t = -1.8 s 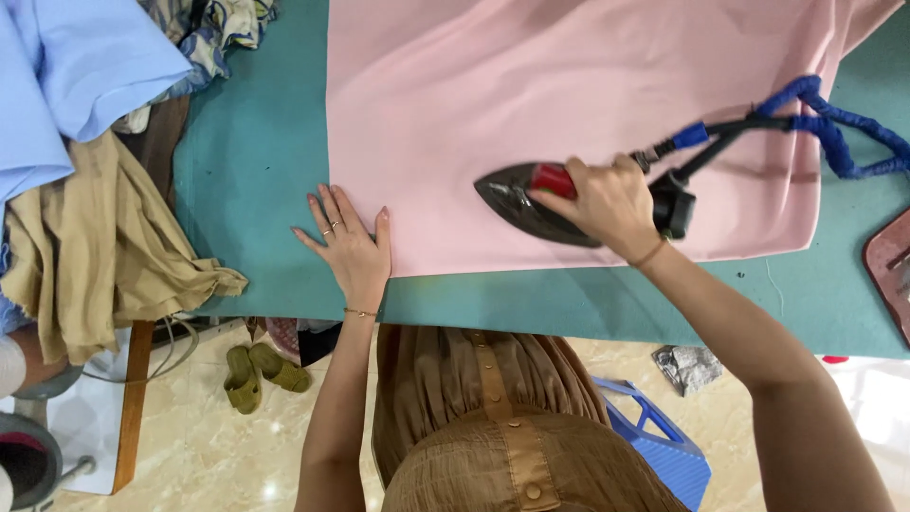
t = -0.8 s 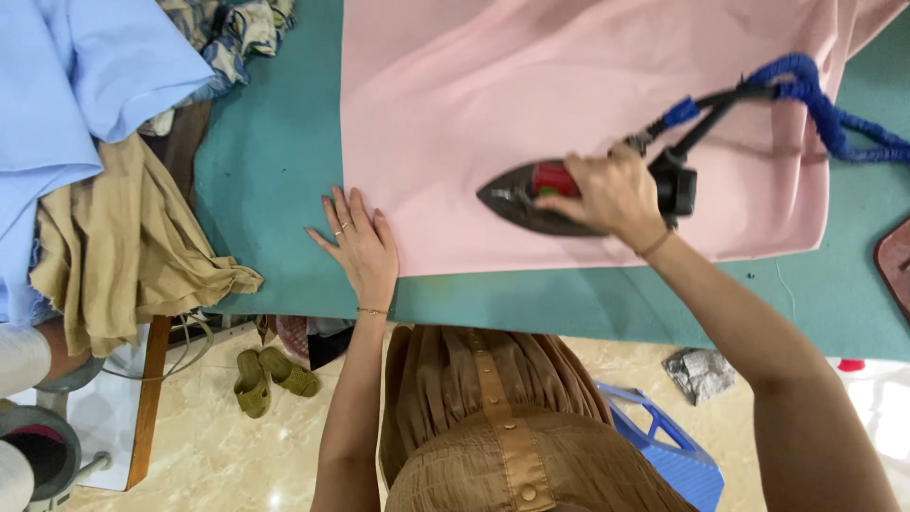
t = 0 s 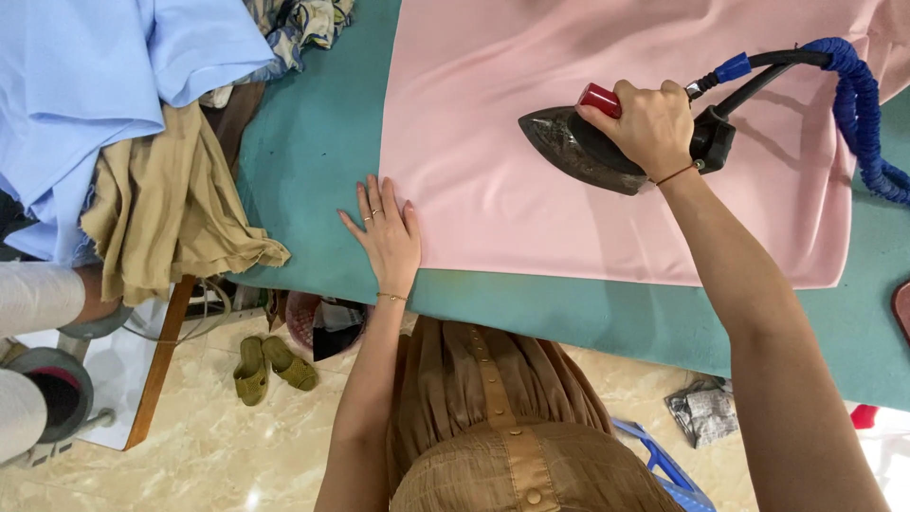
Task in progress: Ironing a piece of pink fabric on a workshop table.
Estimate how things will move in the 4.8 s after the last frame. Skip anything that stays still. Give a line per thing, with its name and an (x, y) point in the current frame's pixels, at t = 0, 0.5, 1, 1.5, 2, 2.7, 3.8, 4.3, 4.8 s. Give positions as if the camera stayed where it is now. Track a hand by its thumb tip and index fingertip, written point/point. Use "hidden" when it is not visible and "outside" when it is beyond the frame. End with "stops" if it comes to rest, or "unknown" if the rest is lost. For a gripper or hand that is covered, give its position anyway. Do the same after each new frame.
black steam iron with red handle: (621, 142) (621, 201) (642, 173) (658, 154) (601, 240) (532, 166) (501, 205) (512, 187) (513, 220)
pink fabric: (597, 199) (642, 133) (674, 122) (677, 220) (632, 192) stops
left hand: (407, 205)/(385, 179) (409, 200)/(383, 176) (420, 200)/(391, 182) (399, 201)/(388, 181) (378, 195)/(363, 179) (373, 197)/(368, 186) (345, 202)/(349, 188) (339, 204)/(344, 188) (341, 208)/(342, 195)
right hand: (581, 111)/(621, 110) (576, 188)/(620, 180) (592, 158)/(637, 147) (607, 129)/(655, 121) (549, 246)/(582, 211) (483, 139)/(531, 135) (450, 199)/(496, 192) (459, 177)/(506, 165) (461, 206)/(507, 207)

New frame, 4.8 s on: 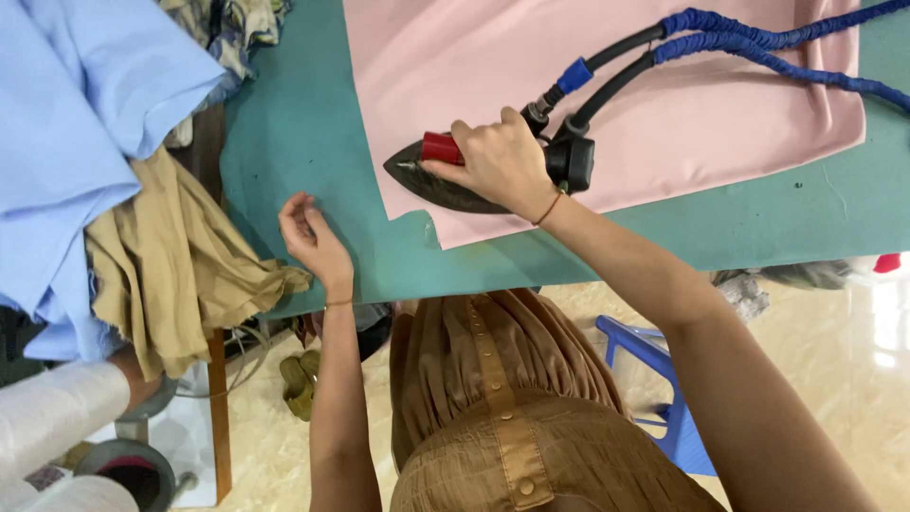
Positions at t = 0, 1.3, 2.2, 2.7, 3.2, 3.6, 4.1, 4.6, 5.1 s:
black steam iron with red handle: (483, 168) (568, 119) (626, 145) (639, 65) (658, 109) (675, 148) (707, 37) (694, 64) (691, 70)
left hand: (309, 210)/(305, 196) (309, 215)/(307, 203) (309, 212)/(306, 202) (501, 235)/(496, 215) (570, 251)/(564, 214) (592, 260)/(588, 233) (589, 254)/(587, 239) (587, 249)/(586, 237) (583, 248)/(583, 237)
right hand: (425, 170)/(474, 156) (520, 116)/(567, 94) (575, 147)/(624, 129) (590, 38)/(634, 23) unknown

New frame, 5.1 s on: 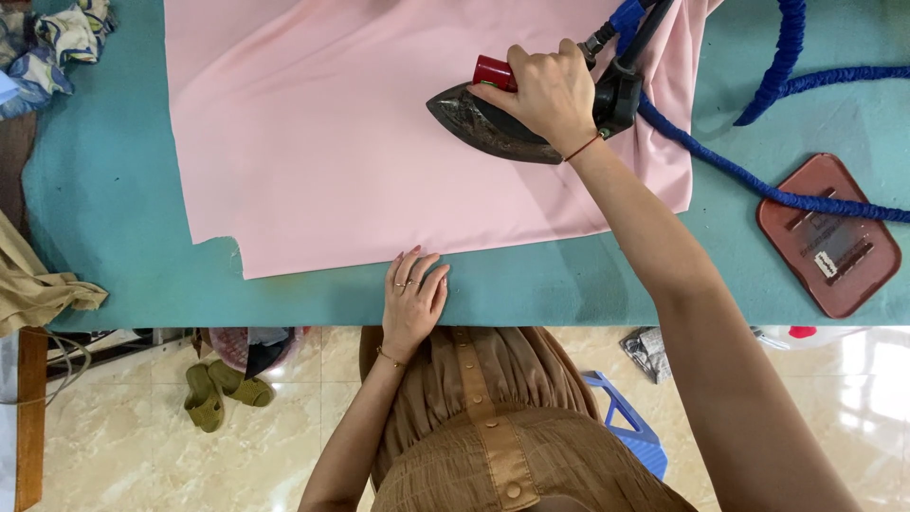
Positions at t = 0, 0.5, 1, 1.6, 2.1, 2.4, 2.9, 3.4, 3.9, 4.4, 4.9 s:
black steam iron with red handle: (530, 112) (534, 120) (562, 199) (799, 258) (856, 279) (850, 284) (852, 282) (854, 252) stops
pink fabric: (412, 131) (412, 131) (412, 131) (412, 131) (412, 131) (412, 131) (412, 131) (379, 109) (411, 109) (365, 110) (360, 132)
left hand: (444, 279)/(444, 268) (444, 277)/(438, 260) (442, 276)/(434, 255) (438, 283)/(434, 260) (439, 283)/(431, 257) (433, 279)/(425, 253) (432, 277)/(424, 252) (330, 269)/(322, 256) (305, 259)/(303, 256) (29, 254)/(26, 257) outside
right hand: (470, 90)/(524, 78) (472, 100)/(525, 85) (535, 183)/(550, 172) (795, 250)/(813, 220) (868, 277)/(894, 270) (883, 337)/outside (882, 326)/outside (761, 236)/(777, 218) (676, 153)/(682, 157) (638, 205)/(630, 202) (635, 163)/(636, 166)

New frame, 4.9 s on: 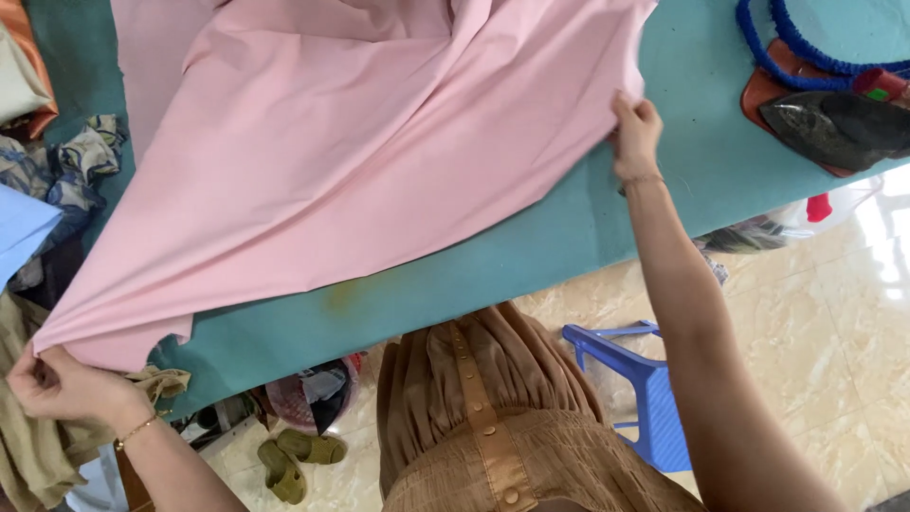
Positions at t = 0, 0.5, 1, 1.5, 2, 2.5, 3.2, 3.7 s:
pink fabric: (348, 149) (402, 176) (394, 170) (378, 178) (440, 150) (429, 155) (414, 162) (417, 152)
left hand: (48, 346)/(40, 344) (65, 348)/(52, 345) (125, 332)/(109, 326) (480, 225)/(479, 213) (594, 214)/(588, 196) (430, 268)/(420, 268) (464, 287)/(444, 278) (579, 266)/(570, 265)
right hand: (617, 96)/(618, 99) (696, 287)/(685, 279) (714, 280)/(735, 278) (673, 136)/(699, 112) (591, 258)/(585, 253) (617, 35)/(619, 20) outside outside

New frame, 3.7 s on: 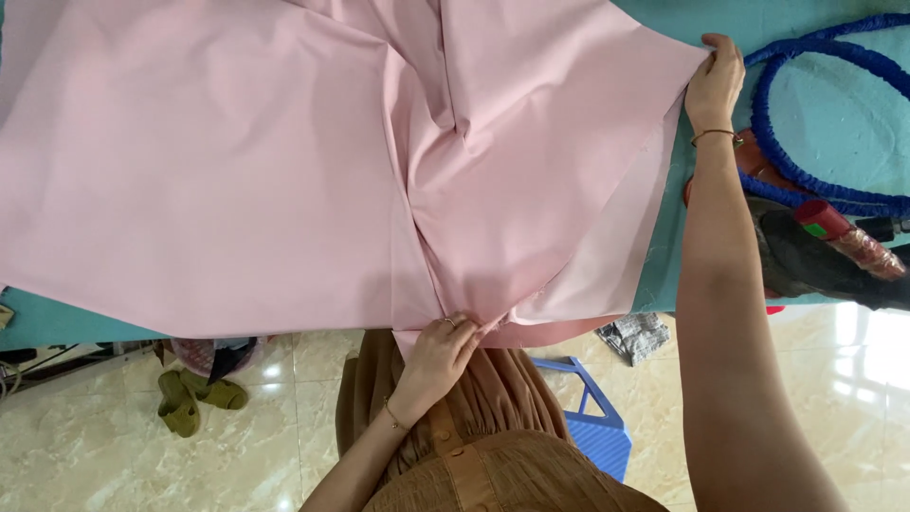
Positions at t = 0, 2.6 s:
pink fabric: (355, 164) outside
left hand: (484, 336)/(478, 331) (417, 367)/(422, 371)

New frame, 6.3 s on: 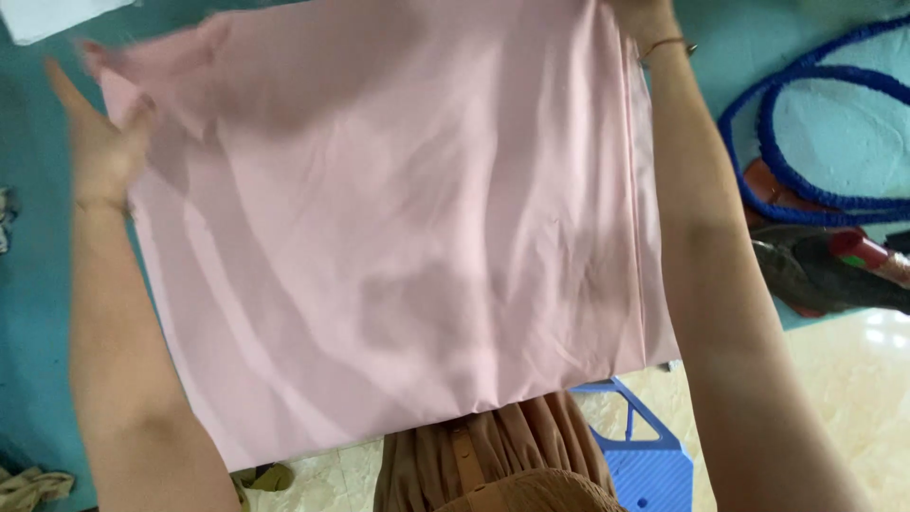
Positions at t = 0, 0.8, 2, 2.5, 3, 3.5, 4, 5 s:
pink fabric: (405, 220) (366, 221) (422, 276) (418, 281) (415, 288) (429, 284) (450, 285) (432, 249)
left hand: (156, 111)/(48, 69) (244, 481)/(226, 480) (256, 462)/(259, 457) (254, 455)/(253, 457) (249, 455)/(251, 452) (253, 450)/(254, 452) (246, 456)/(242, 460) (201, 344)/(196, 348)
right hand: outside (642, 312)/(641, 305) (720, 297)/(705, 298) (701, 297)/(699, 299) (687, 309)/(695, 310) (717, 297)/(711, 296) (722, 309)/(718, 313) (639, 184)/(644, 168)

